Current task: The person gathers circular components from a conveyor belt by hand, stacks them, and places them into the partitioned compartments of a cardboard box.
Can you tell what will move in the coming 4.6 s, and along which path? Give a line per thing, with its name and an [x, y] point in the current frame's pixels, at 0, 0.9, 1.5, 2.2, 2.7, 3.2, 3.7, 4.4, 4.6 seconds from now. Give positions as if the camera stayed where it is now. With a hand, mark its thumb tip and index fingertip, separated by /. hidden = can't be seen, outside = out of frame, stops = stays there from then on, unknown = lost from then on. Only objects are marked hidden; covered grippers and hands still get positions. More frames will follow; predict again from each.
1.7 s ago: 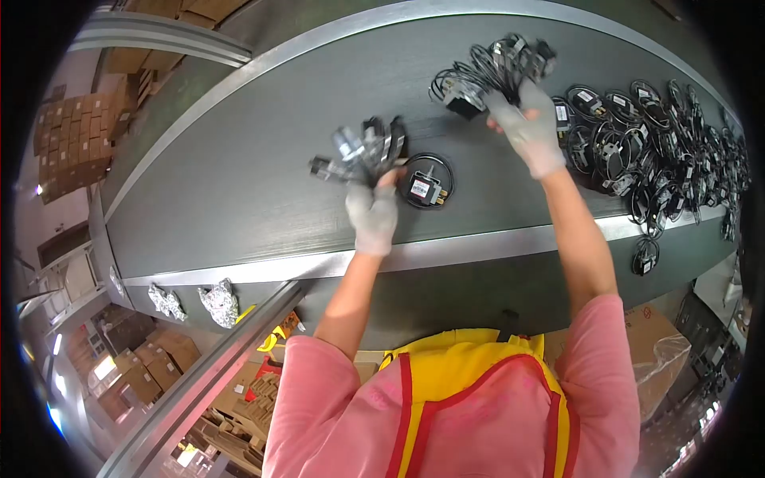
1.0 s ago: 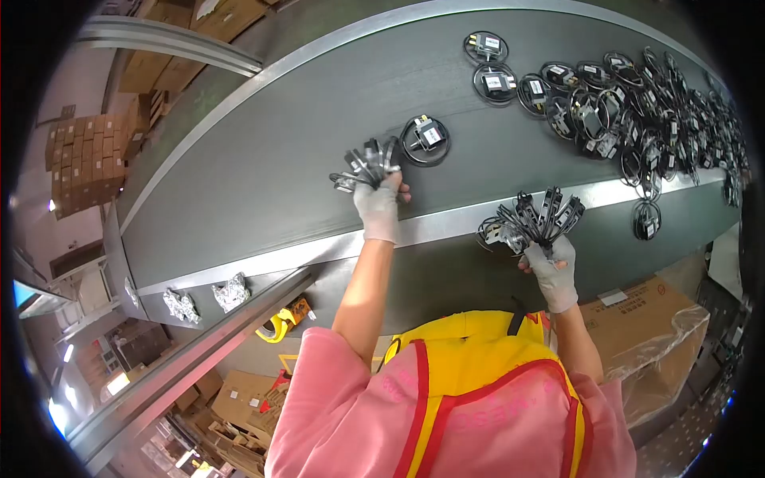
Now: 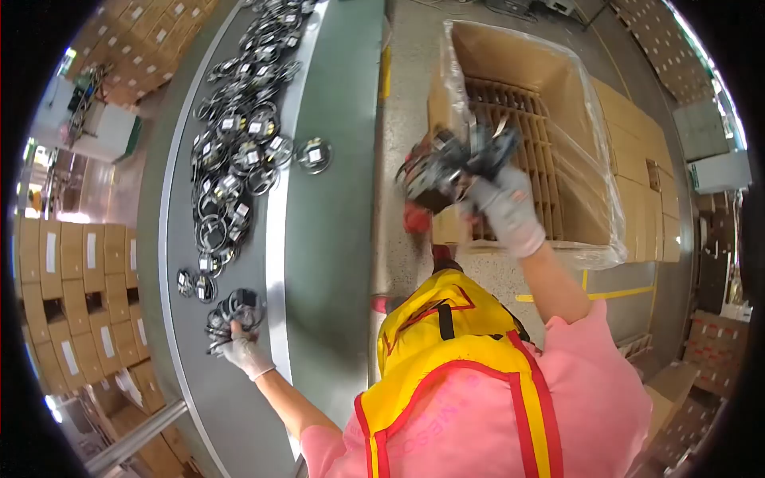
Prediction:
bunch of coiled components: [234, 318] [486, 112] [482, 108] [484, 109] [494, 109] [486, 108] stops
bunch of coiled components: [460, 161] [541, 114] [529, 117] [528, 118] [529, 121] [522, 118] [525, 116] stops
left hand: [235, 320]/[225, 316] [498, 116]/[489, 112] [468, 110]/[459, 104] [480, 126]/[470, 104] [486, 121]/[475, 103] [472, 117]/[464, 104] [496, 119]/[491, 106] [494, 113]/[487, 108] [500, 120]/[495, 112]
right hand: [467, 180]/[462, 173] [533, 113]/[534, 122] [549, 118]/[547, 116] [549, 119]/[549, 108] [541, 130]/[547, 116] [527, 132]/[535, 115] [536, 116]/[540, 111] [524, 116]/[529, 117] [522, 123]/[524, 113]

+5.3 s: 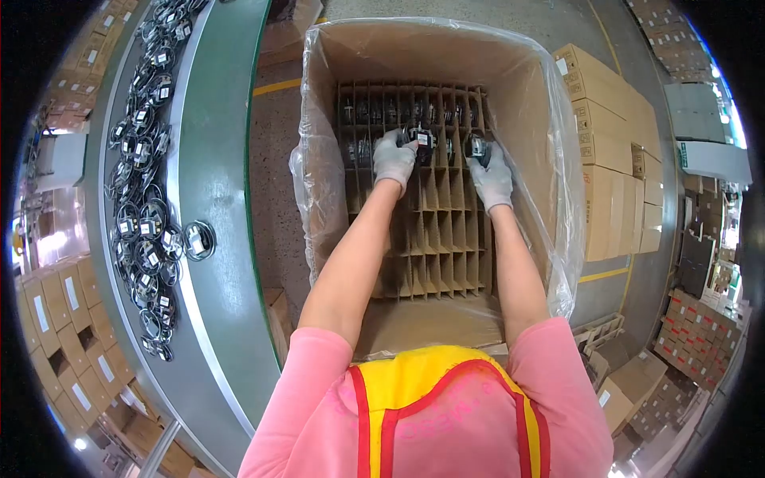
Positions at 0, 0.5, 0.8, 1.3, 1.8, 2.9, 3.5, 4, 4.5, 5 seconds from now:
bunch of coiled components: [397, 145] [381, 148] [381, 148] [381, 148] [381, 148] [381, 148] [381, 148] hidden hidden hidden
coiled component with white label: [198, 240] [198, 240] [198, 240] [198, 240] [198, 240] [198, 240] [198, 240] [198, 240] [194, 241] [195, 342]
left hand: [413, 143]/[400, 134] [432, 154]/[424, 143] [426, 158]/[418, 145] [443, 167]/[444, 155] [448, 179]/[441, 156] [461, 163]/[442, 142] [456, 153]/[432, 135] [441, 136]/[427, 119] [215, 247]/[188, 234] [210, 355]/[196, 350]
right hand: [473, 159]/[492, 144] [472, 158]/[477, 151] [469, 153]/[478, 143] [456, 161]/[466, 153] [459, 160]/[467, 159] [479, 152]/[483, 140] [469, 141]/[469, 132] [423, 170]/[429, 150] [444, 148]/[451, 131] [193, 241]/[179, 235]

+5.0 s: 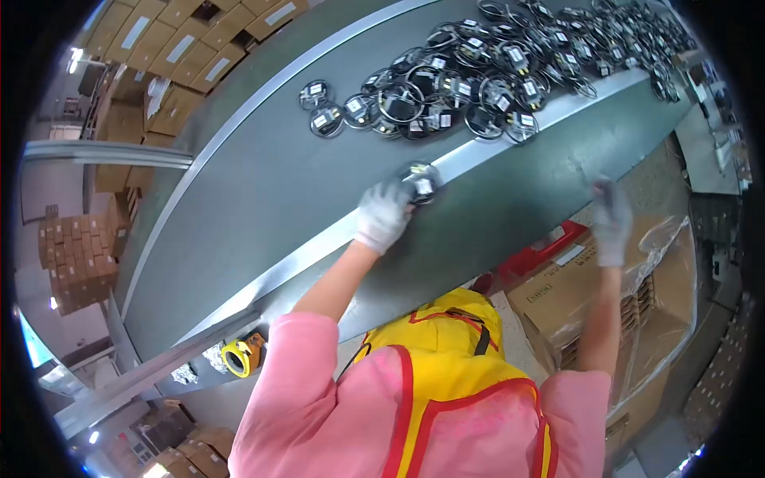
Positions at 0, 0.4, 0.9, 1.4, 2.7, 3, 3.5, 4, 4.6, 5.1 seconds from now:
coiled component with white label: [420, 183] [329, 170] [332, 198] stops
coiled component with white label: [326, 121] [326, 121] [326, 121] [238, 230] [266, 204] stops
coiled component with white label: hidden hidden hidden [284, 192] hidden [321, 175] stops
coiled component with white label: hidden hidden hidden hidden [329, 134] [352, 141] [327, 112] [337, 136] stops
coiled component with white label: hidden hidden hidden [296, 165] [354, 113] [363, 110] [351, 148] [338, 154] stops
coiled component with white label: hidden hidden [435, 87] [435, 87] [435, 87] [435, 87] [435, 87] [388, 113] [356, 150] [356, 150]
coiled component with white label: hidden hidden hidden hidden [394, 75] [394, 75] [394, 75] [394, 75] [396, 71] [412, 105]
left hand: [407, 207]/[407, 186] [370, 166]/[352, 149] [332, 119]/[326, 107] [239, 232]/[228, 233] [313, 123]/[302, 106] [329, 127]/[326, 128] [317, 119]/[306, 123] [286, 173]/[270, 157] [281, 127]/[273, 115] [310, 129]/[301, 120]
right hand: [601, 196]/[601, 179] [446, 136]/[459, 123] [368, 101]/[380, 82] [297, 175]/[301, 152] [355, 120]/[366, 98] [364, 117]/[375, 95] [363, 152]/[359, 128] [385, 128]/[384, 105] [371, 63]/[374, 51] [376, 124]/[372, 111]

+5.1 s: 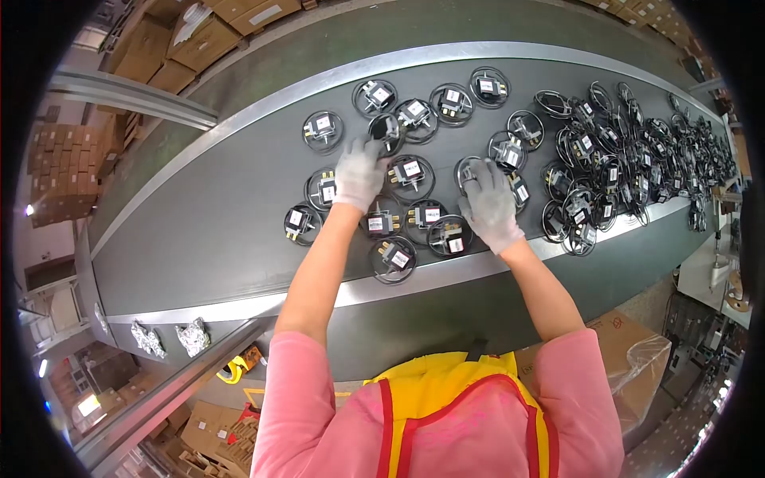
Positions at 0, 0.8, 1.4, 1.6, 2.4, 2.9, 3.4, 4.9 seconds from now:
coiled component with white label: [410, 177] [410, 177] [410, 177] [410, 177] [410, 177] [410, 177] [440, 143] hidden
coiled component with white label: [426, 220] [426, 220] [426, 220] [426, 220] [426, 220] [434, 202] hidden hidden
bunch of coiled components: [385, 133] [362, 160] [355, 200] [378, 253] [288, 268] [290, 233] [293, 177] [312, 135]
bunch of coiled components: [475, 174] [448, 181] [441, 220] [472, 204] [458, 205] [457, 186] [425, 147] [404, 186]
left hand: [384, 159]/[379, 145] [350, 189]/[348, 172] [363, 220]/[361, 215] [368, 280]/[368, 271] [290, 280]/[289, 273] [311, 252]/[305, 236] [301, 195]/[292, 189] [331, 153]/[319, 149]
right hand: [468, 195]/[470, 179] [477, 195]/[465, 177] [448, 251]/[448, 237] [484, 230]/[481, 222] [450, 234]/[453, 222] [446, 211]/[449, 212] [398, 174]/[412, 170] [391, 212]/[397, 206]

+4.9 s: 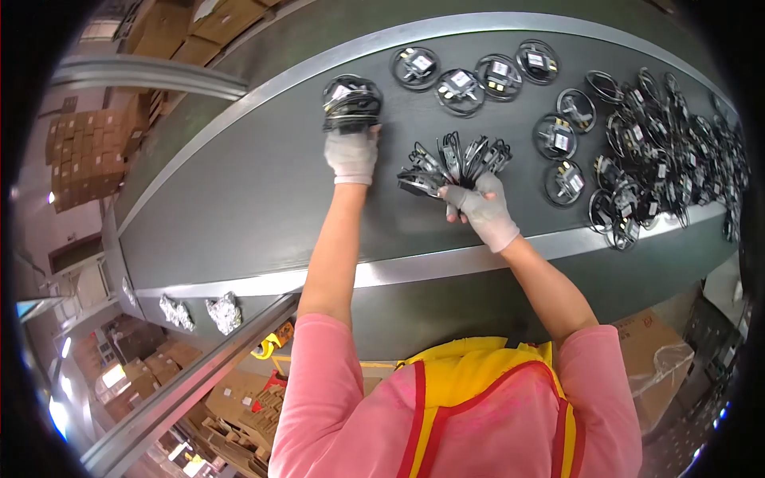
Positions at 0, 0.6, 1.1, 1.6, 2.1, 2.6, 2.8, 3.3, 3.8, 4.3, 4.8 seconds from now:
bunch of coiled components: [351, 105] [388, 150] [615, 423] [604, 403] [616, 393] [615, 389] [613, 375] [618, 382] [617, 382] [613, 373] [618, 387]
bunch of coiled components: [455, 164] [601, 315] [637, 444] [603, 428] [601, 423] [605, 414] [603, 413] [601, 402] [601, 405] [609, 403] [609, 398]
left hand: [373, 124]/[360, 119] [381, 143]/[382, 144] [608, 430]/[608, 425] [602, 409]/[604, 402] [615, 393]/[618, 386] [616, 386]/[621, 372] [612, 369]/[618, 359] [617, 379]/[623, 371] [620, 373]/[623, 365] [607, 374]/[615, 365] [615, 389]/[624, 381]
right hand: [442, 191]/[447, 184] [578, 327]/[587, 316] [630, 445]/[630, 444] [606, 424]/[604, 424] [605, 419]/[601, 418] [602, 423]/[602, 419] [599, 426]/[599, 423] [594, 419]/[601, 420] [597, 417]/[604, 420] [603, 409]/[613, 406] [603, 405]/[609, 404]

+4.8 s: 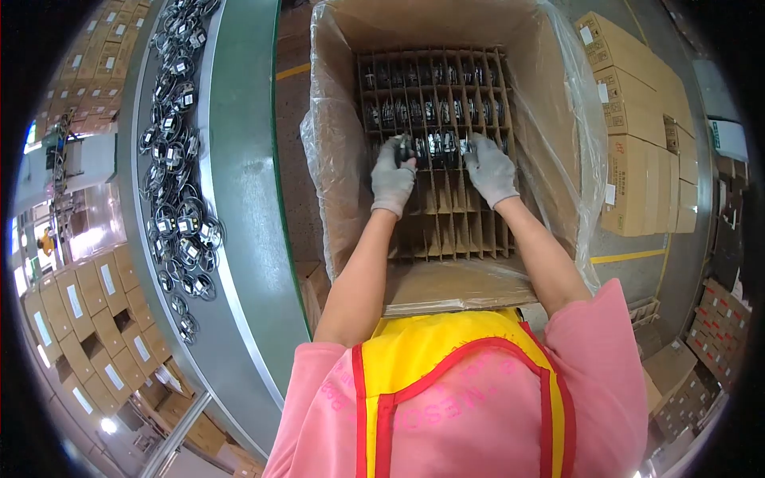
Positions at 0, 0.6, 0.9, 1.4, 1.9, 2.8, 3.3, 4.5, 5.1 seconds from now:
coiled component with white label: hidden hidden hidden [250, 321] [210, 315] [221, 367] [237, 392] stops
coiled component with white label: hidden hidden hidden hidden hidden [208, 329] [241, 365] [248, 375] [248, 375]
coiled component with white label: hidden hidden hidden hidden hidden hidden [238, 333] [208, 308] [227, 323]
left hand: [412, 159]/[401, 138] [422, 171]/[418, 157] [415, 176]/[409, 163] [260, 313]/[255, 309] [226, 304]/[213, 297] [225, 352]/[219, 351] [237, 366]/[236, 369] [229, 362]/[233, 362] [225, 357]/[222, 361]
right hand: [467, 157]/[475, 138] [451, 148]/[454, 126] [400, 189]/[391, 166] [404, 125]/[403, 108] [204, 216]/[203, 200] [198, 312]/[186, 297] [209, 315]/[202, 313] [203, 320]/[192, 316] [231, 343]/[226, 346]

